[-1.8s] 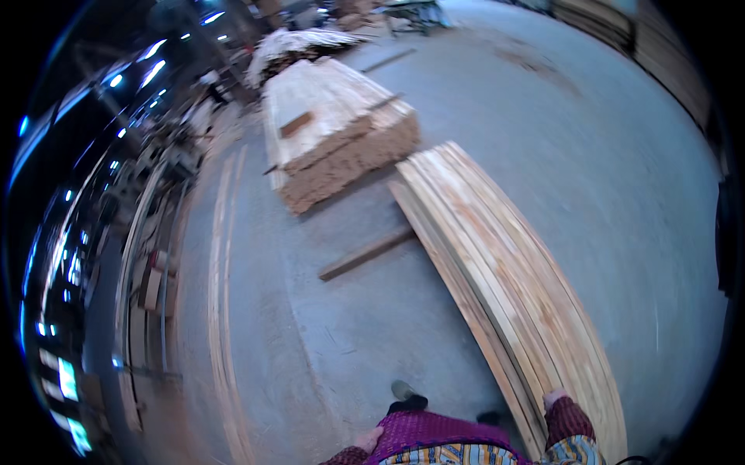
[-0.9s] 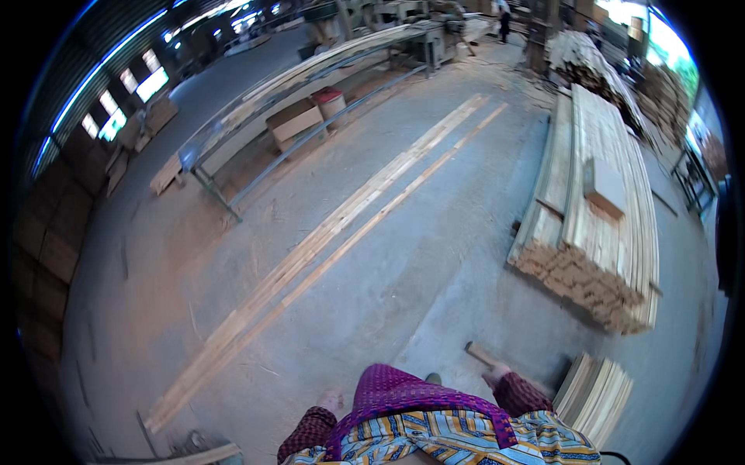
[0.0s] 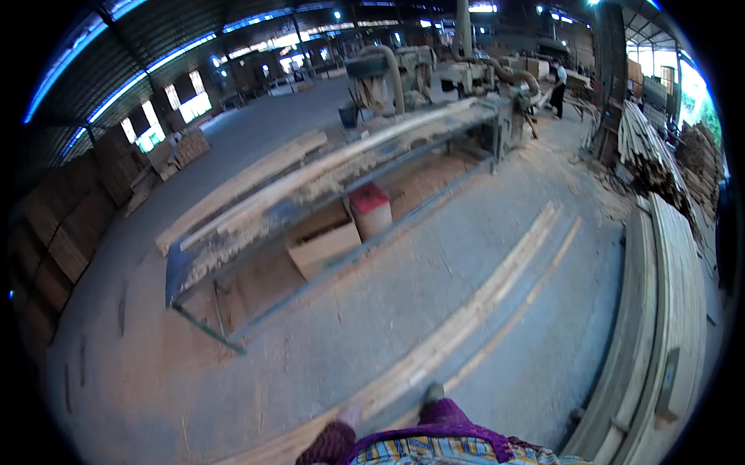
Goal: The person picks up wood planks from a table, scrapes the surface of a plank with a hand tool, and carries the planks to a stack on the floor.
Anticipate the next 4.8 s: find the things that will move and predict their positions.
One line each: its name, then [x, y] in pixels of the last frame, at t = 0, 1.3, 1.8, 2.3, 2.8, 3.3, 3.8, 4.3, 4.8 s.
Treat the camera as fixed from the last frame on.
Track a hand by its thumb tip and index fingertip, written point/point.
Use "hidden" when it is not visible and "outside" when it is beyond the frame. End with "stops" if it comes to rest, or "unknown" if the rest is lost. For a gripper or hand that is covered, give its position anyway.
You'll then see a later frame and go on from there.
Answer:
bundle of long wood planks: [338, 157] [351, 147] [378, 149] [384, 146] [384, 146] [384, 146] [384, 146] [394, 146] [391, 155]
long wood plank with bark edge: hidden [341, 148] [341, 148] [343, 154] [346, 143] [346, 139] [349, 136] [367, 120] [378, 105]
left hand: [362, 407]/[368, 402] [354, 160]/[341, 153] [373, 168]/[359, 165] [345, 161]/[335, 160] [324, 157]/[317, 155] [325, 163]/[320, 164] [326, 164]/[319, 163] [324, 157]/[317, 154] [370, 184]/[368, 181]
right hand: [481, 445]/[488, 443] [430, 177]/[432, 178] [382, 129]/[381, 129] [377, 141]/[374, 141] [373, 139]/[372, 141] [370, 138]/[372, 140] [376, 133]/[375, 132] [384, 157]/[381, 155] [391, 159]/[392, 159]

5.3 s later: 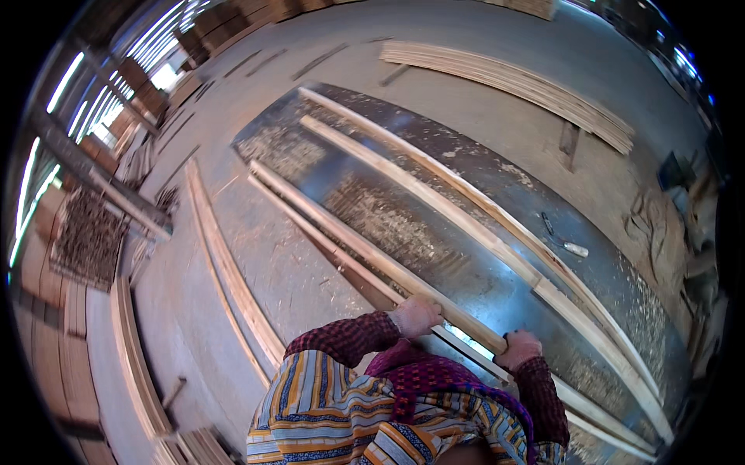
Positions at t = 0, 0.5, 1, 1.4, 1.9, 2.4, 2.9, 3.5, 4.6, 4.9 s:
bundle of long wood planks: [442, 320] [452, 331] [520, 363] [533, 379] [523, 375] [491, 345] [464, 322] [468, 313] [471, 315] [465, 314]
long wood plank with bark edge: [495, 212] [495, 212] [495, 212] [495, 212] [495, 212] [495, 212] [495, 212] [495, 212] [509, 221] [516, 213]
long pale wood plank: [471, 228] [471, 228] [471, 228] [471, 228] [471, 228] [523, 277] [480, 308] [471, 309] hidden hidden
long pale wood plank: [615, 360] [615, 360] [615, 360] [615, 360] [615, 360] [615, 360] [615, 360] [481, 259] [486, 296] hidden
left hand: [427, 327]/[431, 319] [430, 322]/[438, 300] [403, 291]/[408, 271] [428, 306]/[436, 287] [436, 312]/[444, 293] [441, 317]/[449, 295] [457, 323]/[472, 289] [452, 322]/[459, 295] stops
right hand: [497, 357]/[508, 346] [512, 384]/[526, 372] [492, 359]/[508, 353] [508, 373]/[526, 367] [511, 377]/[526, 371] [545, 313]/[548, 309] [536, 369]/[548, 369] [523, 312]/[534, 300] [534, 252]/[542, 250] [533, 237]/[540, 240]

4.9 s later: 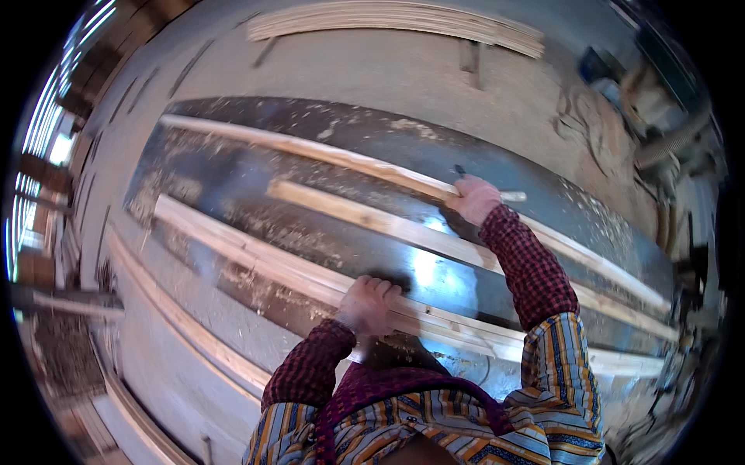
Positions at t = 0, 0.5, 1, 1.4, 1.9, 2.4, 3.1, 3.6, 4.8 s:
bundle of long wood planks: [402, 314] [479, 328] [478, 322] [481, 327] [483, 335] [461, 333] [486, 332] [468, 342] [427, 337]
long wood plank with bark edge: [419, 184] [542, 328] [534, 336] [537, 350] hidden hidden hidden hidden hidden
long knotty wood plank: [495, 262] [495, 262] [495, 262] [495, 262] [476, 243] [433, 278] [457, 290] [445, 302] [420, 278]
left hand: [392, 329]/[394, 289] [379, 319]/[385, 278] [382, 318]/[386, 280] [382, 322]/[391, 275] [384, 333]/[394, 285] [382, 329]/[390, 281] [384, 334]/[401, 289] [376, 337]/[389, 294] [384, 343]/[394, 297]
right hand: [449, 201]/[459, 198] [456, 296]/[465, 290] [544, 319]/[546, 310] [556, 324]/[551, 324] [492, 265]/[500, 247] [432, 294]/[436, 287] [491, 319]/[496, 317] [478, 332]/[489, 324] [496, 318]/[504, 313]

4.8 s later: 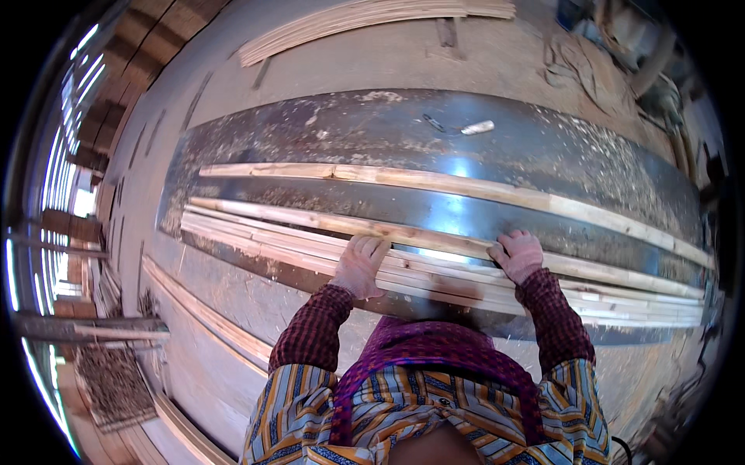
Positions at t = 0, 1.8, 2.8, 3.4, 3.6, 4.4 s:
bundle of long wood planks: [425, 279] [454, 282] [435, 279] [496, 282] [504, 280] [482, 301]
long knotty wood plank: [431, 241] [467, 240] [448, 247] hidden hidden hidden
left hand: [385, 290]/[386, 241] [389, 291]/[388, 248] [379, 289]/[384, 238] [376, 285]/[384, 236] [373, 285]/[383, 232] [347, 256]/[368, 257]
right hand: [492, 251]/[502, 247] [476, 261]/[482, 246] [474, 262]/[474, 258] [495, 316]/[487, 257] [495, 315]/[486, 254] [492, 314]/[485, 306]

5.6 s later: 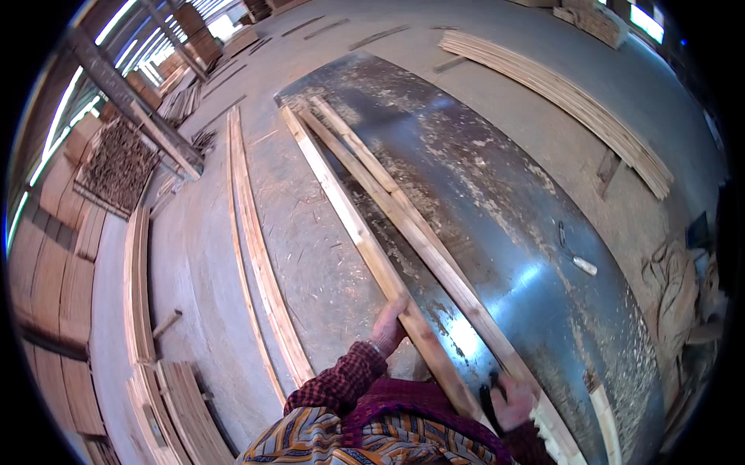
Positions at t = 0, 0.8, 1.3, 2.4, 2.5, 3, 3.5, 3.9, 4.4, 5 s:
bundle of long wood planks: [413, 320] [332, 291] [249, 281] [156, 272] [154, 270] [143, 258] [127, 259] [136, 259] [151, 272] [159, 278]
left hand: [400, 295]/[411, 296] [280, 287]/[300, 287] [202, 274]/[214, 272] [122, 285]/[129, 286] [121, 283]/[128, 284] [117, 278]/[122, 281] [121, 275]/[126, 276] [132, 274]/[137, 276] [145, 286]/[150, 287] [146, 288]/[152, 288]
right hand: [492, 394]/[501, 382] [375, 344]/[388, 349] [282, 289]/[293, 291] [148, 235]/[156, 235] [144, 232]/[152, 232] [131, 231]/[136, 230] [127, 234]/[130, 232] [135, 242]/[138, 239] [147, 256]/[149, 254] [135, 252]/[136, 254]

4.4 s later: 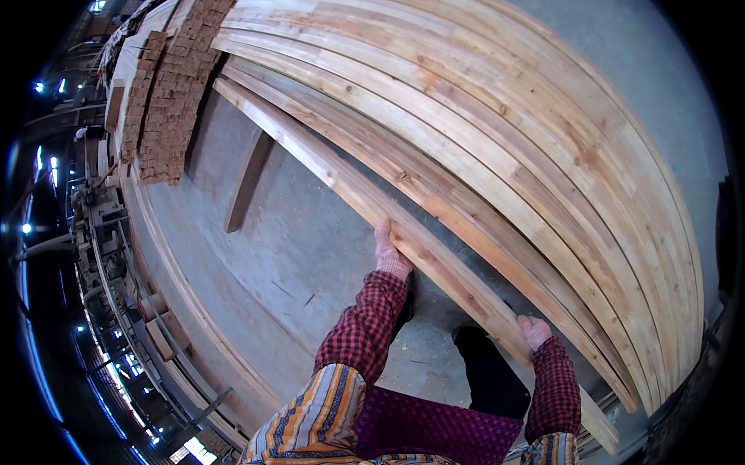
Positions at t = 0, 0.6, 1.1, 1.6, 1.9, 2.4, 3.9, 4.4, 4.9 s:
bundle of long wood planks: [442, 267] [463, 238] [248, 92] [248, 92] [248, 92] hidden hidden hidden hidden
long pale wood plank: hidden hidden hidden hidden hidden hidden [130, 327] [122, 316] [122, 313]
left hand: [384, 220]/[395, 215] [411, 199]/[426, 201] [305, 385]/[321, 382] [284, 386]/[297, 378] [233, 377]/[240, 373] [198, 351]/[204, 352] [129, 327]/[131, 329] [128, 325]/[129, 327] [126, 322]/[127, 323]
right hand: [519, 318]/[520, 320] [507, 365]/[517, 348] [450, 403]/[466, 390] [207, 275]/[225, 259] [193, 274]/[202, 260] [143, 297]/[147, 290] [114, 303]/[115, 301] stops

